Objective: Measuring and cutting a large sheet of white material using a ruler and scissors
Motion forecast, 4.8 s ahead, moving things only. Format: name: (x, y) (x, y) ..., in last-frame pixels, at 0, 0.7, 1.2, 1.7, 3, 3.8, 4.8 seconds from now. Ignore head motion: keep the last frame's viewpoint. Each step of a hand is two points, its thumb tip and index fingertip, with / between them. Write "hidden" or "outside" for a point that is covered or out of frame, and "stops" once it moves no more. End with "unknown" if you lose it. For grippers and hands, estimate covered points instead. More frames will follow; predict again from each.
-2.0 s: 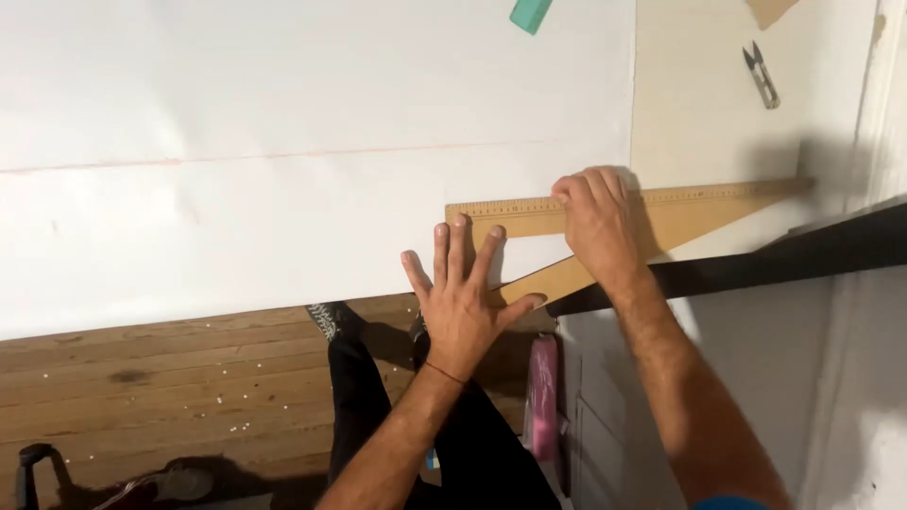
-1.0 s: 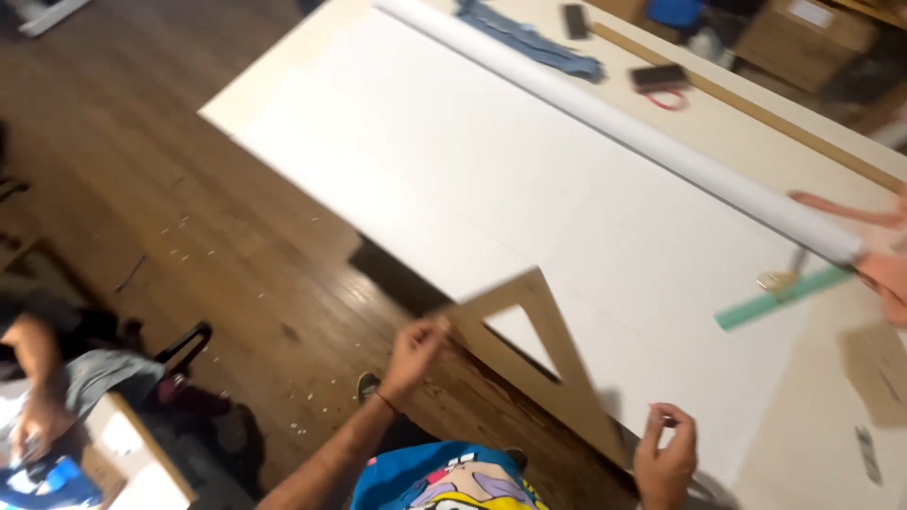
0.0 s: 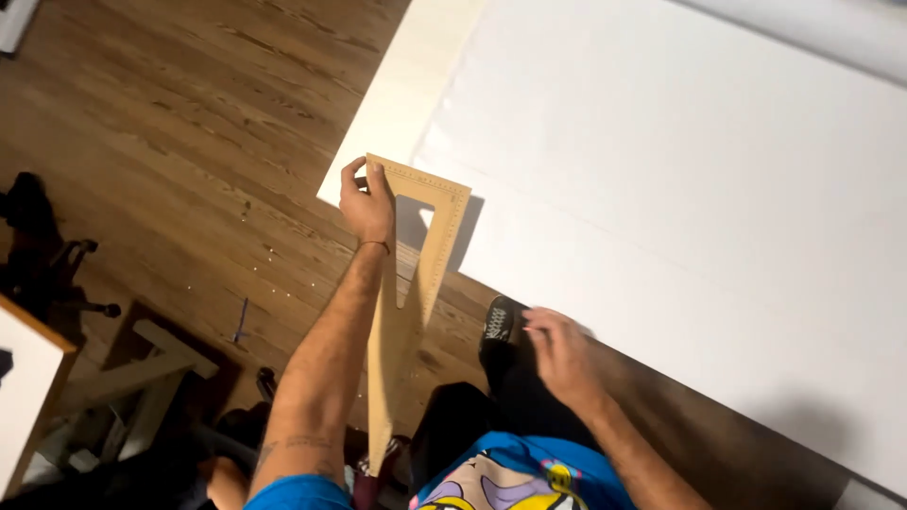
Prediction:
wooden triangular set square: (400, 312) (407, 294) (412, 285) (415, 288) (410, 292) (403, 289) (388, 307)
small piece of red tailor's chalk: (526, 327) (442, 279) (461, 283) (466, 295) (503, 177) (502, 168) (524, 347)
left hand: (373, 165)/(363, 159) (426, 161)/(430, 145) (457, 230)/(454, 156) (463, 230)/(454, 152) (461, 235)/(450, 156) (456, 230)/(448, 151) (429, 236)/(413, 155)
right hand: (531, 329)/(530, 327) (439, 274)/(442, 275) (463, 282)/(462, 284) (472, 299)/(470, 299) (513, 178)/(507, 176) (513, 175)/(505, 166) (532, 357)/(527, 350)

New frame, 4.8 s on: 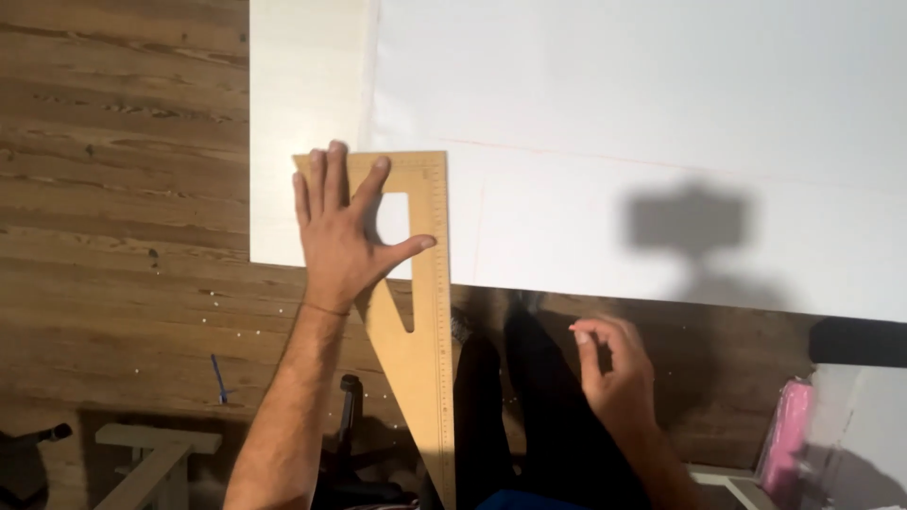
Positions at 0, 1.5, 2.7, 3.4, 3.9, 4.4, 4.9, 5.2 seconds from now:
wooden triangular set square: (412, 337) (425, 352) (418, 330) stops
small piece of red tailor's chalk: (572, 327) (440, 410) (432, 386) stops
left hand: (432, 241)/(383, 153) (377, 282)/(383, 304) (380, 236)/(350, 173) (383, 236)/(351, 173) (390, 243)/(363, 175) stops
right hand: (586, 335)/(576, 329) (443, 418)/(442, 410) (437, 393)/(434, 388) stops

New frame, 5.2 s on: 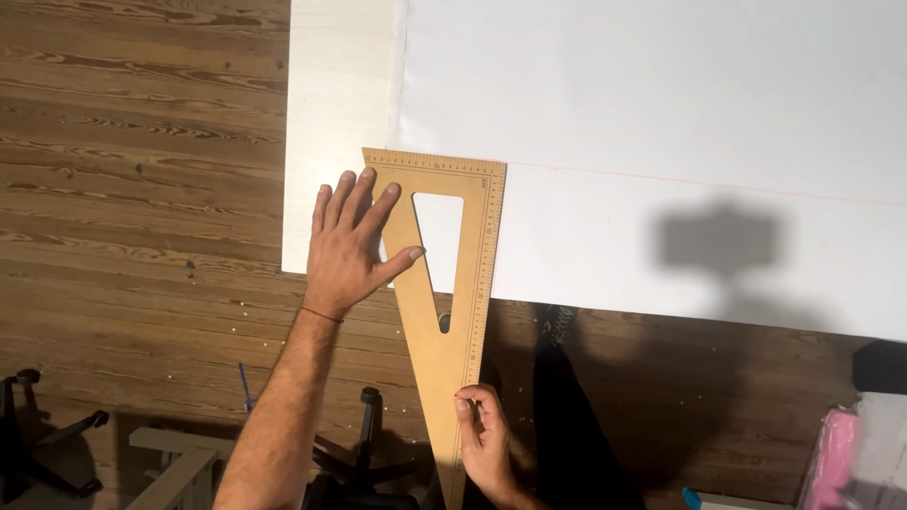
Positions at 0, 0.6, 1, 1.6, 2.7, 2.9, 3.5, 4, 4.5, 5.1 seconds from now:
wooden triangular set square: (445, 337) (447, 340) (450, 340) (447, 339) (518, 357) (539, 350) (545, 350) (547, 351) (548, 352) (560, 353)
small piece of red tailor's chalk: (458, 397) (511, 364) (521, 179) (506, 245) (522, 411) (537, 408) (539, 409) (543, 410) (545, 412) (636, 180)
left hand: (420, 250)/(395, 185) (426, 254)/(398, 188) (433, 254)/(403, 187) (433, 254)/(402, 186) (480, 281)/(451, 220) (513, 268)/(492, 207) (536, 270)/(508, 202) (542, 272)/(510, 204) stops
right hand: (462, 402)/(459, 396) (517, 371)/(515, 365) (527, 184)/(528, 174) (510, 249)/(516, 264) (526, 418)/(522, 407) (542, 414)/(537, 401) (545, 418)/(538, 405) (549, 419)/(541, 407) (551, 421)/(543, 408) (640, 183)/(647, 176)

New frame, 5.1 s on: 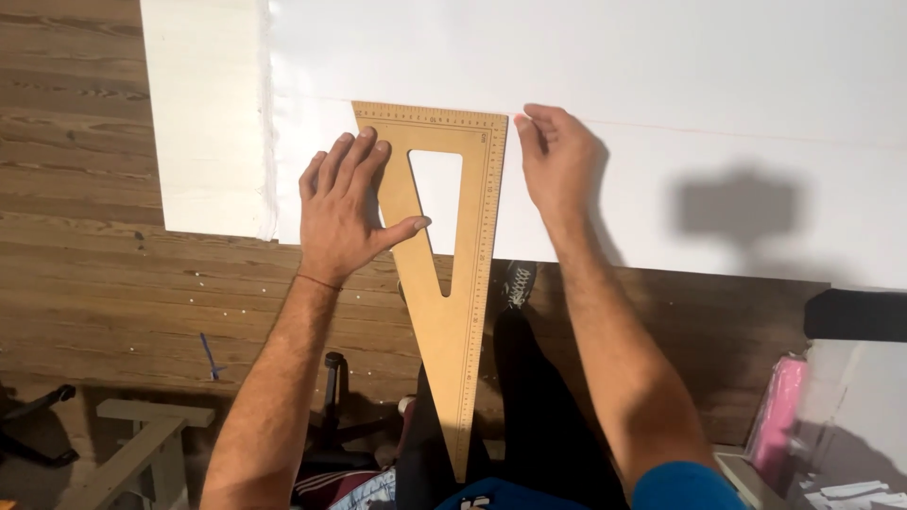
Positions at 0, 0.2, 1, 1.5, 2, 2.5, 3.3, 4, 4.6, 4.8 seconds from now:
wooden triangular set square: (446, 302) (442, 302) (445, 301) (456, 309) (549, 312) (552, 309) (550, 308) (565, 307) stops
small piece of red tailor's chalk: (517, 116) (509, 111) (515, 372) (476, 366) (550, 369) (551, 370) (546, 371) (607, 333) (627, 121) (626, 122)
left hand: (430, 223)/(386, 144) (427, 224)/(383, 145) (423, 220)/(380, 146) (421, 242)/(366, 166) (535, 238)/(506, 163) (539, 231)/(518, 159) stops
right hand: (521, 120)/(528, 111) (512, 117)/(514, 112) (519, 373)/(517, 369) (478, 373)/(476, 362) (556, 376)/(551, 367) (558, 376)/(551, 367) (554, 377)/(545, 368) (617, 336)/(612, 334) (631, 124)/(632, 121) (632, 123)/(631, 120)

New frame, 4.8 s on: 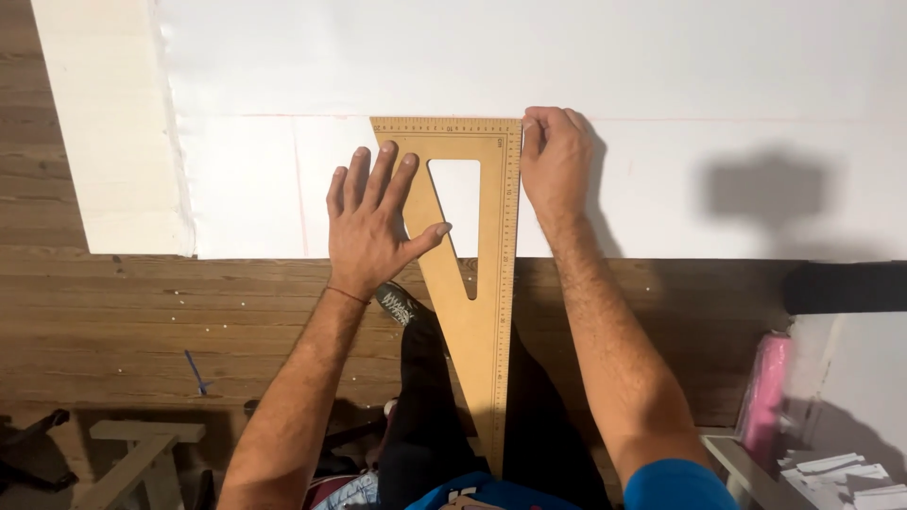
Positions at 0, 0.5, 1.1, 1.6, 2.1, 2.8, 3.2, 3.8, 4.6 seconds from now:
wooden triangular set square: (473, 305) (480, 305) (524, 316) (575, 310) (574, 305) (594, 305) (592, 306) (599, 308) (656, 320)
small piece of red tailor's chalk: (526, 118) (540, 247) (553, 369) (578, 369) (577, 366) (641, 118) (635, 123) (622, 372) (650, 365)
left hand: (451, 227)/(416, 155) (453, 229)/(418, 157) (479, 256)/(434, 185) (558, 247)/(540, 157) (567, 246)/(547, 151) (568, 250)/(544, 146) (567, 249)/(547, 148) (571, 243)/(541, 143) (656, 265)/(646, 174)
right hand: (532, 119)/(531, 115) (520, 375)/(519, 370) (559, 377)/(553, 366) (583, 378)/(579, 366) (582, 376)/(576, 365) (645, 120)/(650, 111) (635, 130)/(637, 122) (628, 376)/(623, 362) (658, 372)/(650, 361)

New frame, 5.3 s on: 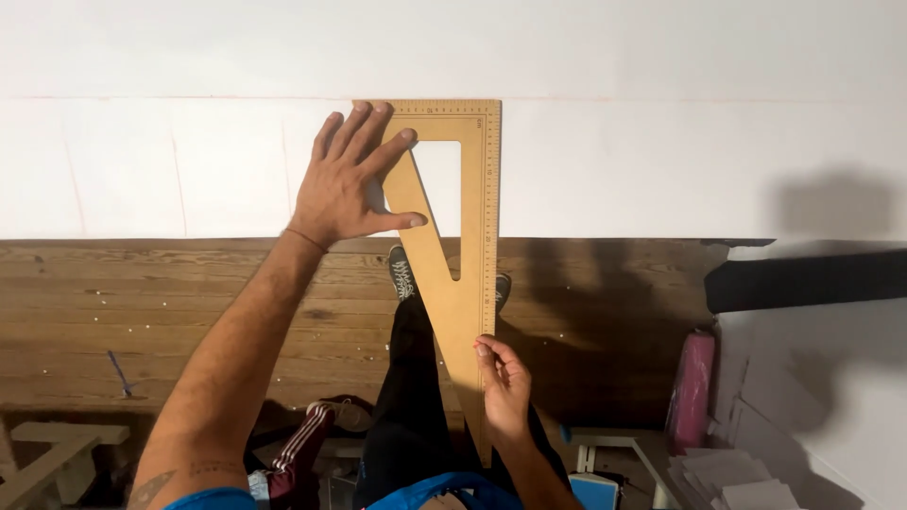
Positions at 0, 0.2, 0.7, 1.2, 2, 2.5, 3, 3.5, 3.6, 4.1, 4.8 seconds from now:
wooden triangular set square: (458, 286) (457, 285) (456, 284) (453, 280) (459, 288) (552, 288) (560, 287) (563, 289) (564, 288) (564, 286) (574, 286)
small piece of red tailor's chalk: (478, 343) (477, 343) (552, 185) (507, 97) (505, 358) (563, 354) (570, 357) (574, 357) (573, 355) (575, 356) (624, 102)
left hand: (422, 223)/(411, 131) (423, 223)/(413, 131) (426, 230)/(419, 131) (427, 226)/(415, 126) (409, 237)/(382, 146) (529, 227)/(521, 137) (537, 232)/(536, 135) (529, 235)/(539, 139) (532, 230)/(536, 137) stops
right hand: (482, 349)/(479, 339) (480, 350)/(479, 340) (548, 191)/(558, 185) (509, 99)/(508, 96) (512, 366)/(503, 358) (567, 361)/(563, 350) (576, 363)/(568, 353) (580, 364)/(572, 355) (580, 364)/(574, 355) (582, 363)/(575, 355) (624, 105)/(626, 98)

